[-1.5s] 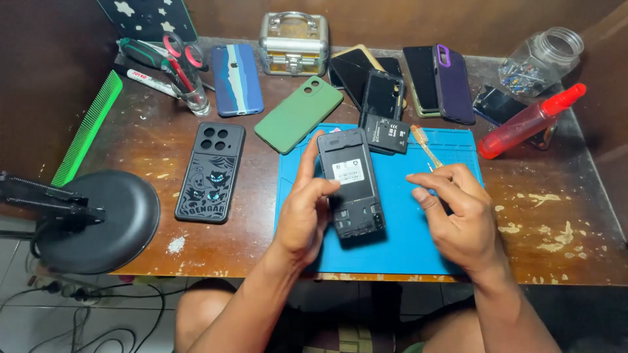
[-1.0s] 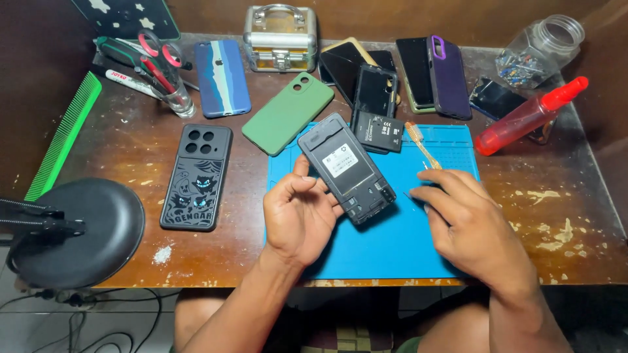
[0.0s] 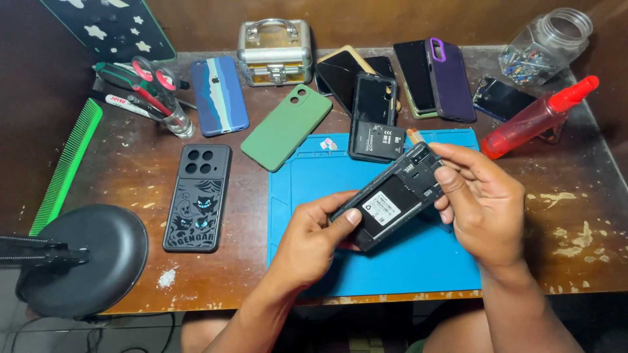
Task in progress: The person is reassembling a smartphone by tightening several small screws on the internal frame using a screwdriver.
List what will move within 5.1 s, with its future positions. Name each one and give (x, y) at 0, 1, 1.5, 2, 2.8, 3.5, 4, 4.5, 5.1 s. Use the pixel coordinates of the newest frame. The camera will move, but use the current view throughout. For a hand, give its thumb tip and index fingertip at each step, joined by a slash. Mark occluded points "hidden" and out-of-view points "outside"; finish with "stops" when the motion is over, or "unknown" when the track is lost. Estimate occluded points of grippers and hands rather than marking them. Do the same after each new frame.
black smartphone with back cover removed: (389, 197) (387, 222) (364, 205) (361, 202) (361, 220) (364, 240) (366, 244) (366, 247) (364, 250)
blue-handled screwdriver: hidden hidden (446, 202) (457, 196) (473, 178) (419, 200) stops
left hand: (359, 213)/(370, 192) (385, 238)/(392, 207) (366, 222)/(367, 189) (364, 220)/(363, 187) (365, 213)/(363, 183) (365, 211)/(366, 193) (368, 214)/(369, 195) (371, 218)/(372, 201) (369, 220)/(373, 201)
right hand: (440, 168)/(435, 146) (428, 184)/(423, 155) (446, 205)/(465, 209) (454, 200)/(465, 202) (460, 187)/(463, 166) (416, 207)/(415, 188) stops

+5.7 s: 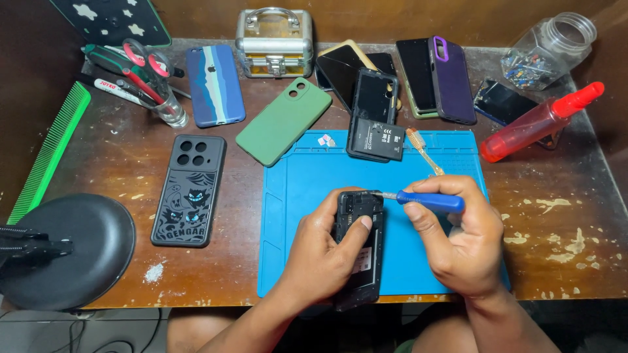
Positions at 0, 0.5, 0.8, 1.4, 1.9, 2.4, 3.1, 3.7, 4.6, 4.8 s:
left hand: (365, 219)/(372, 202) (369, 225)/(369, 224) (367, 224)/(365, 228) (371, 223)/(377, 213) (371, 224)/(376, 216) (371, 225)/(375, 218) stops
right hand: (411, 205)/(418, 190) (407, 203)/(426, 177) (408, 200)/(418, 195) (413, 216)/(415, 204) (418, 210)/(426, 182) (417, 205)/(415, 187) (416, 206)/(418, 184) (421, 207)/(424, 184) (416, 203)/(420, 185) (407, 210)/(418, 191)

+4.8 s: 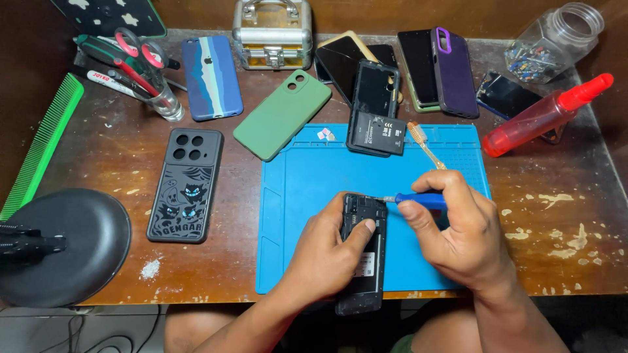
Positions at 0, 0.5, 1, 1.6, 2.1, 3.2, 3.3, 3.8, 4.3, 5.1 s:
black smartphone with back cover removed: (363, 253) (363, 254) (361, 254) (362, 254) (362, 254) (361, 254) (361, 254) (296, 221) (316, 229) (347, 237)
blue-handled screwdriver: (416, 200) (415, 201) (421, 196) (414, 199) (413, 199) (417, 197) (416, 194) (379, 207) (395, 203) (427, 194)
left hand: (369, 220)/(371, 215) (370, 220)/(373, 213) (366, 219)/(367, 214) (366, 219)/(368, 211) (366, 220)/(368, 211) (366, 219)/(365, 215) (366, 218)/(367, 213) (292, 180)/(293, 164) (314, 189)/(317, 176) (355, 210)/(350, 182)
right hand: (408, 206)/(419, 187) (403, 208)/(421, 173) (413, 196)/(425, 182) (404, 202)/(413, 184) (405, 201)/(411, 182) (418, 198)/(418, 187) (418, 196)/(420, 187) (378, 213)/(380, 205) (380, 223)/(360, 178) (417, 199)/(425, 183)

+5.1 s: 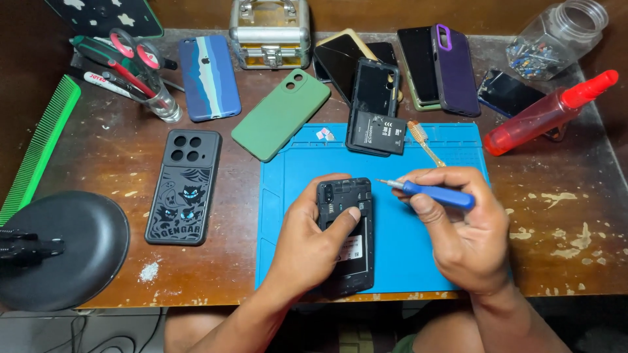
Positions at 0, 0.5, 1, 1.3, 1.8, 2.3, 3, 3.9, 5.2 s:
black smartphone with back cover removed: (346, 236) (348, 243) (351, 246) (348, 248) stops
blue-handled screwdriver: (427, 192) (416, 198) (421, 196) (416, 205) stops
left hand: (355, 208)/(350, 181) (355, 213)/(358, 183) (360, 216)/(362, 188) (357, 218)/(361, 191) (361, 221)/(367, 196) stops
right hand: (417, 197)/(426, 181) (407, 201)/(412, 188) (410, 196)/(415, 185) (400, 211)/(404, 198) (411, 206)/(413, 196) (423, 204)/(427, 198) (412, 215)/(424, 190) (418, 208)/(421, 183) (406, 216)/(422, 191)

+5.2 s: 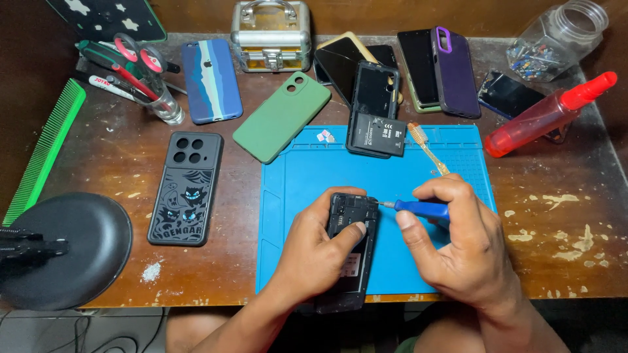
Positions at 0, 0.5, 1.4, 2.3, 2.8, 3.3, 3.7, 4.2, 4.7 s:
black smartphone with back cover removed: (347, 252) (348, 252) (348, 252) (347, 251) (348, 251) (347, 250) (345, 250) (307, 229) (316, 235)
blue-handled screwdriver: (416, 208) (417, 208) (415, 208) (412, 204) (412, 202) (412, 202) (414, 203) (389, 205) (404, 204)
left hand: (360, 225)/(364, 200) (359, 223)/(363, 200) (357, 222)/(362, 198) (356, 221)/(359, 200) (358, 221)/(360, 198) (355, 220)/(358, 195) (354, 219)/(357, 194) (312, 195)/(310, 170) (324, 201)/(324, 177)
right hand: (406, 218)/(422, 193) (419, 210)/(426, 180) (414, 207)/(417, 191) (408, 205)/(416, 201) (408, 204)/(415, 192) (409, 205)/(415, 192) (412, 205)/(420, 192) (386, 212)/(385, 199) (386, 220)/(370, 178)

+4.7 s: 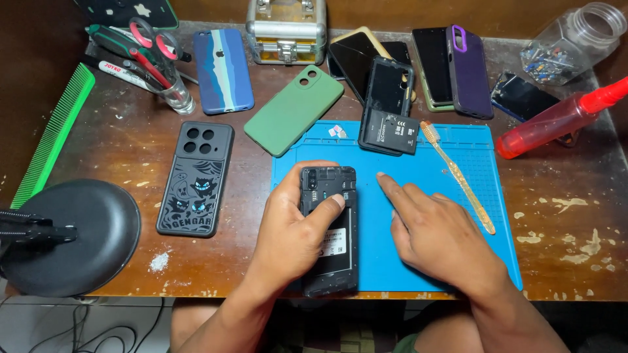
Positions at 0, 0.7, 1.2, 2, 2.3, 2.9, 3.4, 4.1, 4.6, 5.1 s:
black smartphone with back cover removed: (330, 230) (339, 233) (324, 224) (324, 223) (325, 225) (333, 230) (351, 239) (363, 255) stops
blue-handled screwdriver: (417, 202) (445, 201) hidden hidden hidden (399, 205) (454, 194) (422, 205) stops
left hand: (339, 196)/(339, 173) (349, 202)/(347, 182) (332, 190)/(328, 170) (332, 190)/(330, 171) (334, 191)/(332, 175) (342, 197)/(340, 183) (362, 209)/(362, 193) (378, 227)/(379, 212) (380, 228)/(380, 215) (379, 229)/(378, 217)
right hand: (396, 218)/(381, 176) (429, 199)/(435, 185) (393, 215)/(380, 186) (392, 226)/(364, 197) (392, 222)/(372, 180) (398, 210)/(393, 153) (440, 201)/(439, 181) (417, 209)/(414, 193) (410, 214)/(410, 196) (403, 215)/(434, 195)

